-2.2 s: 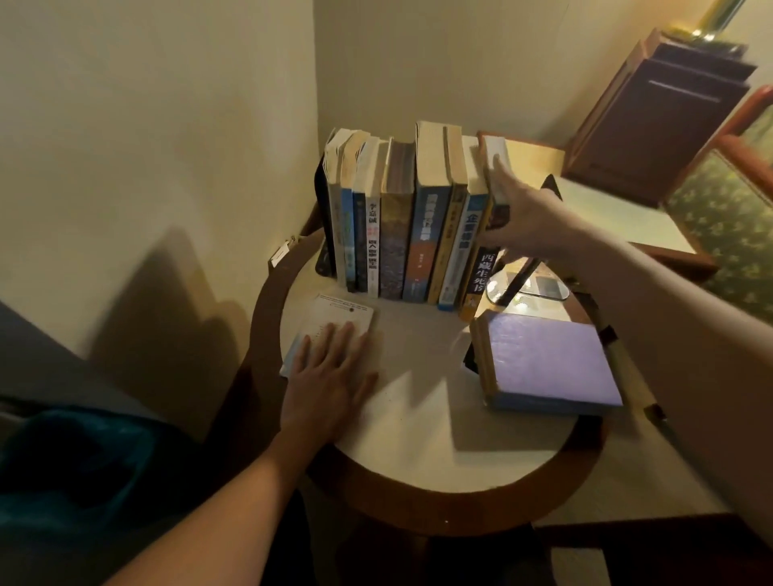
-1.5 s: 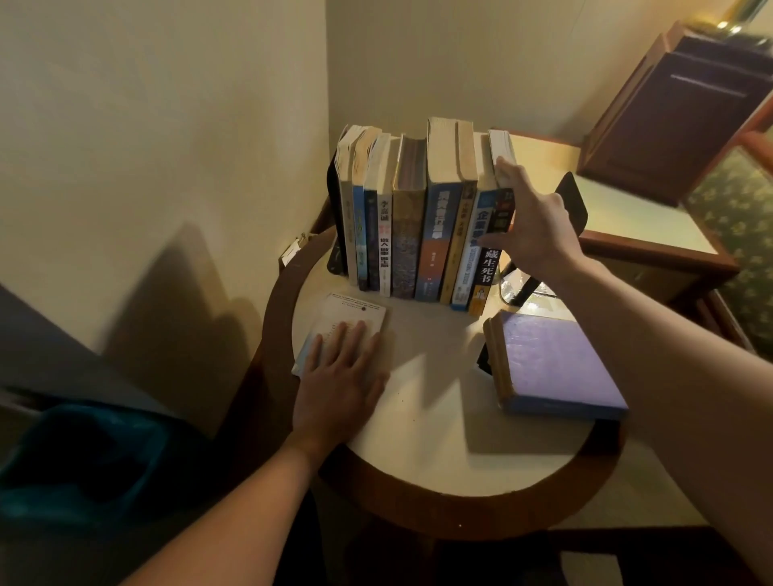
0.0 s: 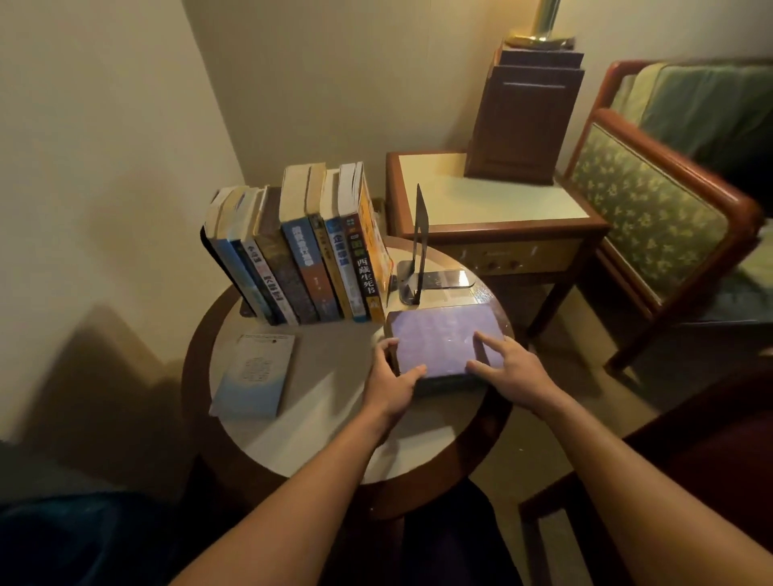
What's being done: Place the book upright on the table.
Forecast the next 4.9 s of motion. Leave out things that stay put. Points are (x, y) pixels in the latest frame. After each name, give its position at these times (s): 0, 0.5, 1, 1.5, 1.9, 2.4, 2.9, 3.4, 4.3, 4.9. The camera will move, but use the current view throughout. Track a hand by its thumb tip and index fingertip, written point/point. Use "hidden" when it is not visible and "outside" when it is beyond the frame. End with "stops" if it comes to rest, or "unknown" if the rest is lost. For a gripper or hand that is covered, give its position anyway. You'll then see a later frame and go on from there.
thick purple book with blue spine: (444, 342) (449, 342) (399, 351) (352, 368) (340, 375) (345, 372) (337, 376) (330, 381) (397, 271) (388, 255)
left hand: (424, 362)/(401, 339) (432, 345)/(428, 330) (362, 367)/(361, 337) (329, 334)/(326, 309) (332, 306)/(316, 285) (330, 304)/(326, 288) (299, 317)/(300, 297) (311, 361)/(308, 327) (286, 378)/(273, 345) (285, 372)/(275, 343)
right hand: (465, 361)/(475, 329) (472, 352)/(477, 332) (429, 340)/(430, 321) (363, 341)/(363, 288) (335, 316)/(343, 284) (337, 300)/(351, 267) (322, 323)/(332, 276) (294, 366)/(287, 343) (408, 234)/(393, 217) (369, 218)/(367, 192)

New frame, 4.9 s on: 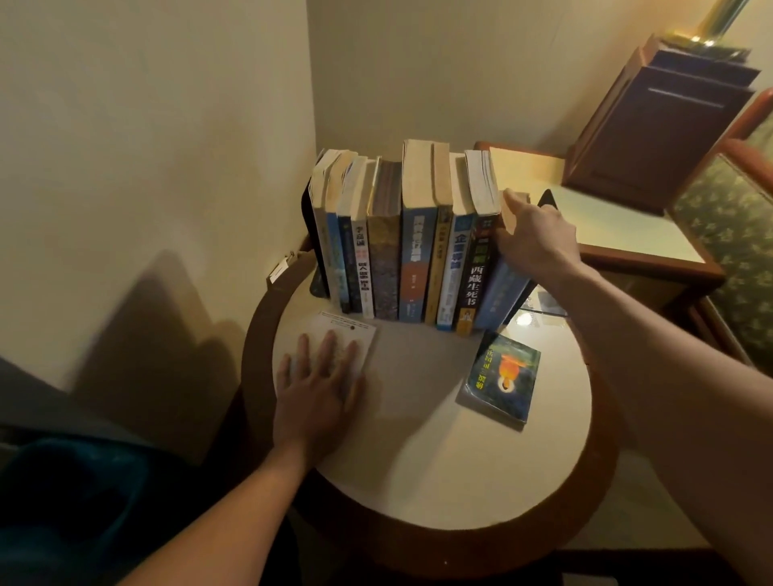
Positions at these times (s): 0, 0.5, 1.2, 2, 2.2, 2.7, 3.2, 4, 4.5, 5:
thin pale blue and white booklet: (335, 349) (335, 349) (335, 349) (387, 396) (398, 406) (415, 415) (427, 369) (488, 389) (552, 335) (537, 280)
left hand: (361, 374)/(352, 337) (363, 376)/(352, 337) (363, 376)/(352, 337) (398, 443)/(367, 367) (411, 466)/(386, 383) (418, 485)/(397, 390) (411, 370)/(410, 324) (482, 394)/(492, 377) (416, 410)/(416, 364) (421, 395)/(405, 346)
right hand: (498, 220)/(500, 189) (505, 219)/(511, 223) (498, 240)/(502, 224) (415, 405)/(422, 363) (410, 416)/(418, 378) (443, 415)/(422, 396) (451, 394)/(458, 349) (511, 405)/(511, 343) (588, 338)/(586, 292) (565, 278)/(570, 217)

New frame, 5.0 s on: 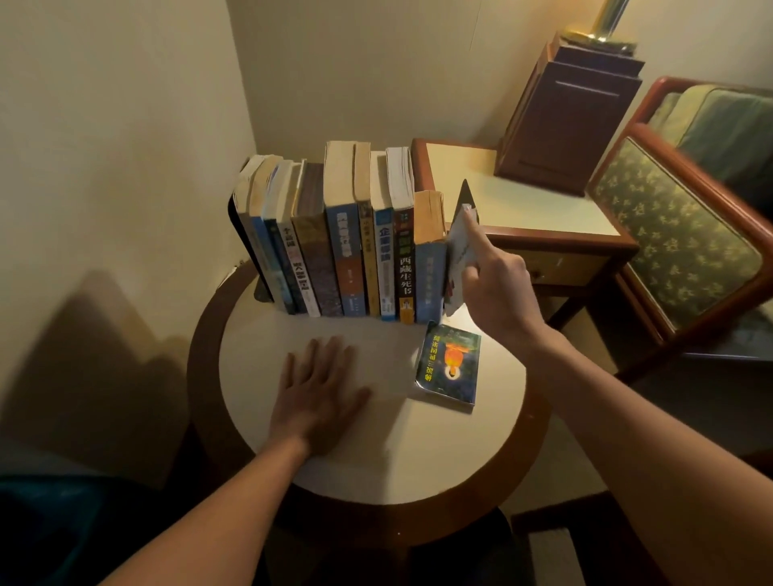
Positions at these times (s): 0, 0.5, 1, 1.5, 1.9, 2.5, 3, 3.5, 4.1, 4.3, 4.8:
thin pale blue and white booklet: (457, 263) (447, 277) stops
small dark green book with orange figure: (449, 364) (449, 364) (449, 364) (446, 363) (422, 398) (402, 404) (413, 407) (457, 399) (463, 267) (452, 276) (449, 275)
left hand: (366, 384)/(350, 339) (368, 386)/(350, 339) (366, 387)/(348, 339) (360, 389)/(354, 345) (392, 443)/(398, 399) (370, 392)/(363, 359) (400, 372)/(397, 331) (427, 410)/(424, 376) (388, 394)/(368, 346) (387, 381)/(364, 336) (389, 378)/(364, 333)
right hand: (478, 259)/(476, 203) (447, 286)/(442, 222) (444, 294)/(441, 231) (447, 366)/(461, 314) (432, 388)/(434, 347) (426, 402)/(430, 361) (407, 371)/(405, 334) (473, 388)/(468, 337) (478, 264)/(477, 209) (453, 277)/(447, 220) (446, 289)/(447, 233)

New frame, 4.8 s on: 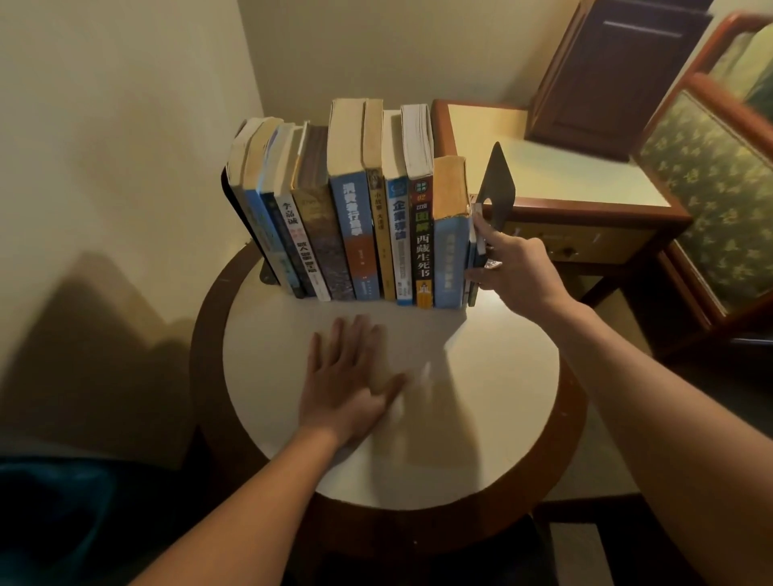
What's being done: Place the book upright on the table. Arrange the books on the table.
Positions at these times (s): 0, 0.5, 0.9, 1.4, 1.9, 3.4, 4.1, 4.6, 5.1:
black and orange book: (422, 214) (422, 214) (422, 214) (422, 214) (422, 214) (429, 180) (423, 183) (419, 241) (419, 241)
thin ochre book: (379, 205) (379, 205) (379, 205) (379, 205) (379, 205) (386, 202) (380, 203) (376, 226) (376, 226)
white and blue book: (399, 211) (399, 211) (399, 211) (399, 211) (399, 211) (406, 191) (399, 203) (396, 234) (396, 234)
left hand: (406, 371)/(378, 320) (406, 373)/(379, 320) (406, 373)/(379, 319) (405, 374)/(378, 319) (399, 391)/(378, 330) (342, 180)/(353, 131) (330, 194)/(296, 133) (272, 187)/(216, 196) (293, 190)/(228, 193)
right hand: (472, 271)/(475, 206) (476, 276)/(469, 213) (470, 271)/(471, 213) (466, 273)/(471, 215) (464, 294)/(474, 231) (392, 204)/(384, 147) (371, 197)/(369, 146) (240, 162)/(258, 138) (228, 151)/(252, 118)

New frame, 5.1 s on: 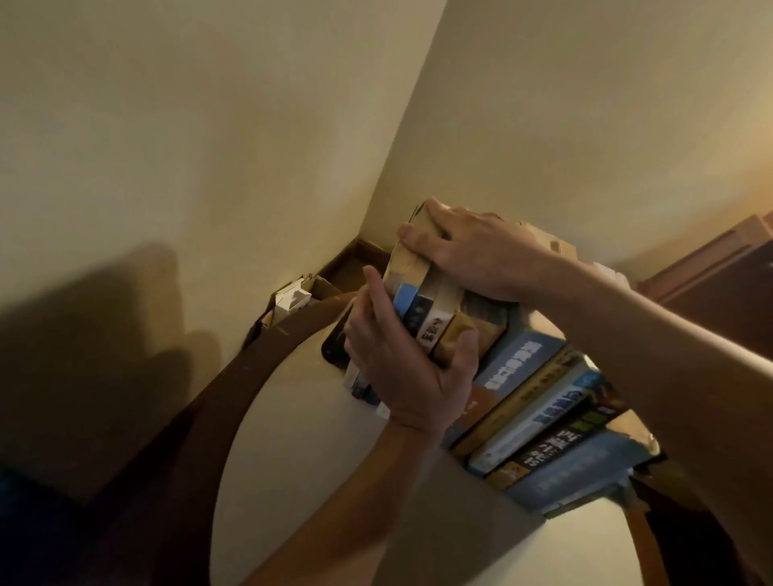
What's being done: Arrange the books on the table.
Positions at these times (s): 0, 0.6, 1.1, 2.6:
left hand: (463, 314)/(370, 266) (453, 307)/(369, 267) (417, 300)/(380, 260) (446, 310)/(412, 263)
right hand: (396, 224)/(425, 196) (399, 227)/(415, 203) (402, 222)/(434, 198) (430, 233)/(451, 195)

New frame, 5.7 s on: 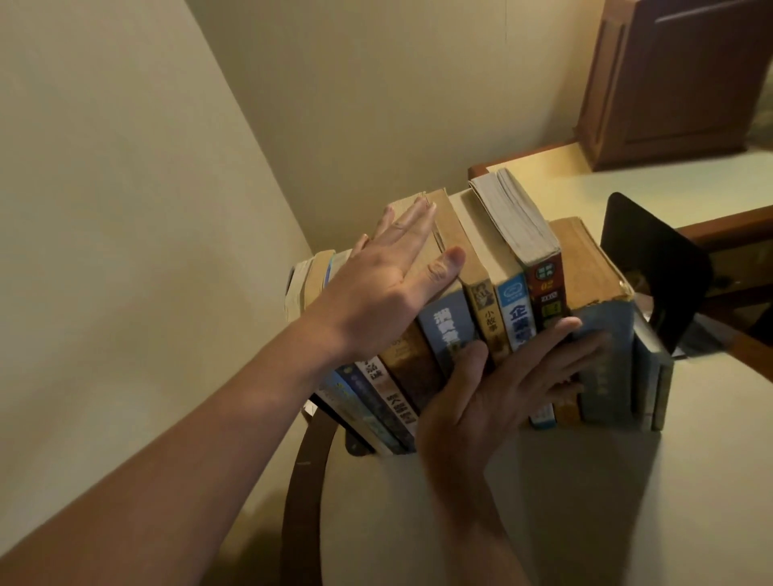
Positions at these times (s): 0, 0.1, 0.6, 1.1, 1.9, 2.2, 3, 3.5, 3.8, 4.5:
black and orange book: hidden (544, 289) (534, 300) (534, 300) (622, 309) (631, 320) (664, 392) stops
thin pale blue and white booklet: (645, 372) (645, 372) (645, 372) (679, 338) (751, 418) (739, 495) (628, 518) (519, 405) (463, 338) (497, 373)
thick blue and orange book: hidden (445, 319) (450, 328) (459, 336) (463, 334) (457, 336) (436, 341) (428, 344) (429, 342) (453, 336)
thin ochre book: hidden (482, 302) (482, 317) (482, 317) (561, 327) (562, 349) hidden hidden hidden hidden
white and blue book: hidden (512, 300) (508, 314) (508, 314) (588, 323) (594, 339) hidden hidden hidden hidden

